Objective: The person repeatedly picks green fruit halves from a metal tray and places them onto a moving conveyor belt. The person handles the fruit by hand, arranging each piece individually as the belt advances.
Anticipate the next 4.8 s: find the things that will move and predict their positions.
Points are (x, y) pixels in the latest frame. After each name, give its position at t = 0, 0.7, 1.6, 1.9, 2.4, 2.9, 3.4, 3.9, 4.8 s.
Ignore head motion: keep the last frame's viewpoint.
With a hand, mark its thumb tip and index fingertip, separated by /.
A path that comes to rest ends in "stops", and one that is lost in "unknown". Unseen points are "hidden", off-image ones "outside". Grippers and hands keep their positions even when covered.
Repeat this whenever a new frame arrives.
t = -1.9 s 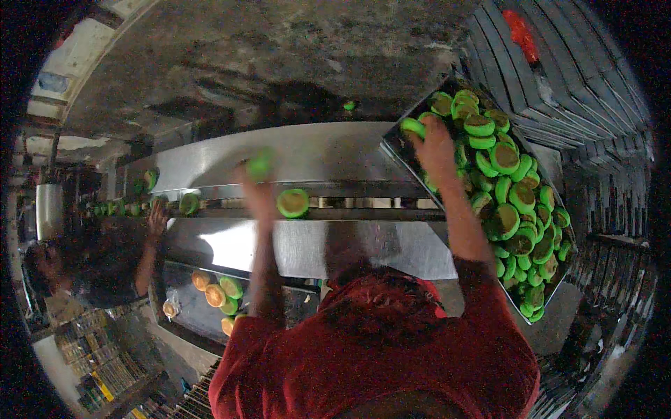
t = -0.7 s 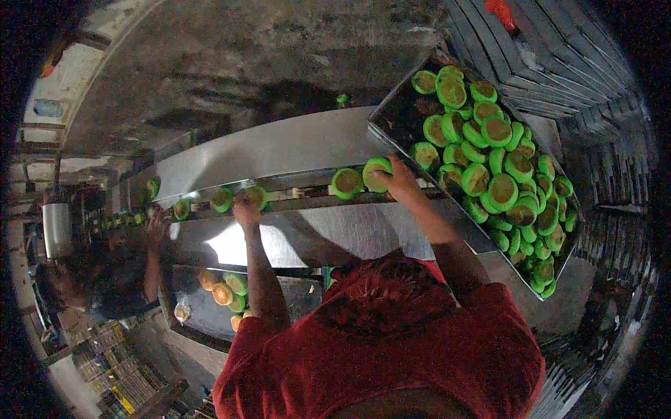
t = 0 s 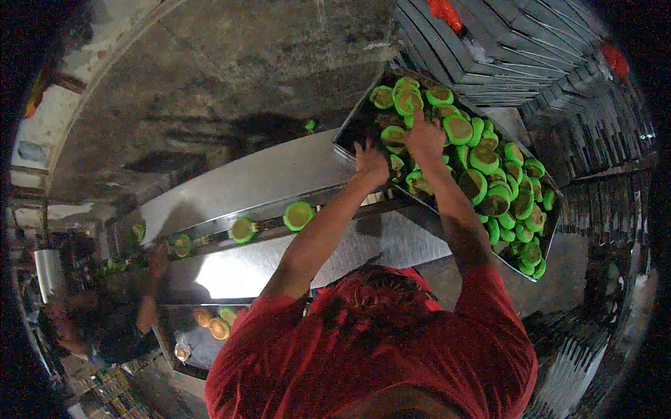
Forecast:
green fruit half: (394, 138) (394, 138) (346, 198) (265, 216) (265, 216) (265, 216) (265, 216) hidden hidden
green fruit half: hidden hidden (362, 204) (345, 205) (316, 207) (316, 207) (316, 207) (316, 207) hidden
green fruit half: hidden hidden (445, 184) (445, 184) (429, 170) (367, 197) (357, 199) stops
green fruit half: hidden hidden (471, 191) (471, 191) (494, 192) (481, 197) (408, 195) (393, 188) (388, 193)
green fruit half: hidden hidden hidden hidden hidden hidden hidden (520, 191) (419, 186)
left hand: (384, 165)/(380, 151) (388, 150)/(373, 134) (333, 182)/(331, 174) (411, 168)/(406, 155) (424, 183)/(415, 162) (373, 206)/(363, 195) (417, 197)/(412, 182) (401, 186)/(395, 176) (417, 184)/(416, 175)
right hand: (411, 137)/(418, 117) (440, 146)/(445, 125) (366, 217)/(363, 198) (392, 218)/(393, 215) (493, 204)/(502, 201) (483, 202)/(491, 199) (475, 188)/(483, 184) (520, 189)/(523, 189) (503, 167)/(514, 171)

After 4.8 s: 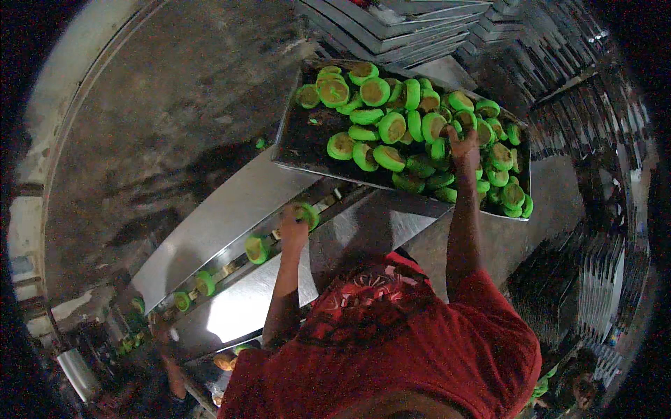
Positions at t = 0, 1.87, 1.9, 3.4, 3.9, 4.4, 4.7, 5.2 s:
green fruit half: (464, 124) (307, 222) (305, 225) hidden hidden hidden hidden hidden
green fruit half: hidden (428, 168) (418, 171) (249, 257) (221, 277) hidden hidden hidden
green fruit half: hidden hidden hidden (465, 166) (350, 191) (338, 205) stops
green fruit half: hidden hidden hidden (367, 139) (367, 139) (367, 139) (375, 117) (305, 214)
stack of green fruit halves: hidden hidden hidden hidden hidden hidden (423, 130) (371, 176)
left hand: (301, 215)/(293, 202) (338, 217)/(329, 203) (341, 215)/(331, 204) (244, 256)/(233, 252) (266, 247)/(254, 248) (332, 153)/(321, 151) (376, 121)/(356, 116) (337, 195)/(324, 186)
right hand: (441, 127)/(464, 125) (423, 180)/(421, 156) (412, 187)/(409, 163) (445, 171)/(456, 160) (351, 202)/(344, 184) (415, 147)/(416, 119) (421, 145)/(424, 119) (382, 175)/(373, 170)

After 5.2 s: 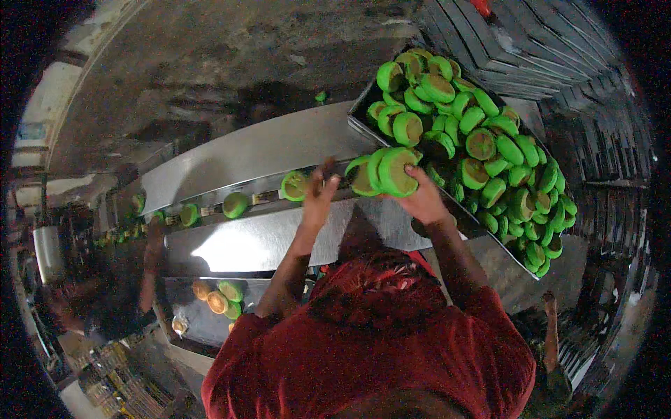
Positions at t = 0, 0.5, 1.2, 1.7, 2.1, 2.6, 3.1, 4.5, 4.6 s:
stack of green fruit halves: (388, 172) (368, 185) (357, 186) (357, 186) (357, 186) (357, 186) hidden hidden hidden
green fruit half: (407, 128) (407, 128) (407, 128) (372, 153) (289, 195) (289, 195) (289, 195) hidden hidden
green fruit half: hidden (471, 173) (471, 173) (464, 172) (405, 177) (283, 196) (228, 204) hidden hidden
green fruit half: hidden hidden hidden hidden hidden (397, 152) (300, 184) hidden hidden
green fruit half: hidden hidden hidden (396, 120) (396, 120) (396, 120) (407, 118) (267, 192) (267, 192)
green fruit half: hidden hidden hidden hidden hidden hidden hidden (384, 163) (376, 178)
left hand: (340, 178)/(330, 163) (363, 194)/(349, 167) (377, 142)/(367, 124) (372, 153)/(357, 138) (403, 166)/(399, 146) (284, 184)/(277, 171) (394, 129)/(385, 110) (341, 204)/(339, 182) (356, 195)/(356, 178)
right hand: (401, 176)/(393, 166) (382, 182)/(376, 167) (405, 159)/(411, 141) (466, 175)/(486, 172) (426, 161)/(437, 157) (394, 169)/(406, 152) (406, 153)/(415, 139) (370, 171)/(377, 152) (372, 176)/(373, 163)

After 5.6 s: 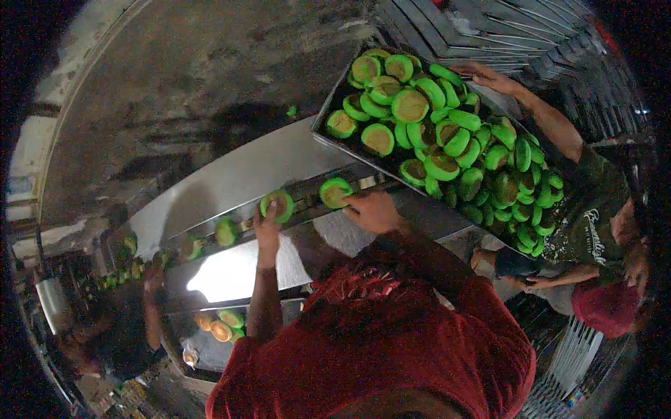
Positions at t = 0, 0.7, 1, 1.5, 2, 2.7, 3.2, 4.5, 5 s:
green fruit half: (277, 206) (275, 183) (275, 183) hidden hidden hidden hidden hidden hidden
green fruit half: (335, 193) (279, 209) (279, 209) (279, 209) hidden hidden hidden hidden hidden
green fruit half: (377, 139) (398, 131) (311, 188) (236, 228) (236, 228) hidden hidden hidden hidden
green fruit half: hidden (431, 149) (370, 173) (286, 210) (286, 210) (286, 210) hidden hidden hidden
green fruit half: hidden hidden (398, 134) (356, 123) (290, 213) (210, 252) (210, 252) hidden hidden
green fruit half: hidden hidden hidden (429, 126) (345, 193) (261, 224) (261, 224) hidden hidden
green fruit half: hidden hidden hidden hidden hidden (321, 180) (262, 217) hidden hidden
green fruit half: hidden hidden hidden hidden (445, 166) (386, 150) (349, 192) (349, 192) hidden
green fruit half: (342, 124) (342, 124) (342, 124) (342, 124) (342, 124) (342, 124) (342, 124) (357, 127) (302, 201)
green fruit half: hidden hidden hidden hidden hidden hidden hidden (467, 147) (354, 185)
left hand: (278, 205)/(271, 198) (397, 138)/(390, 122) (338, 199)/(333, 189) (372, 134)/(365, 116) (314, 188)/(307, 172) (329, 188)/(319, 171) (387, 141)/(375, 127) (366, 141)/(352, 112) (363, 145)/(353, 139)
right hand: (358, 200)/(352, 185) (434, 151)/(438, 136) (372, 189)/(367, 175) (426, 137)/(438, 122) (367, 203)/(364, 190) (388, 153)/(391, 135) (401, 183)/(400, 168) (457, 150)/(475, 142) (371, 204)/(369, 192)

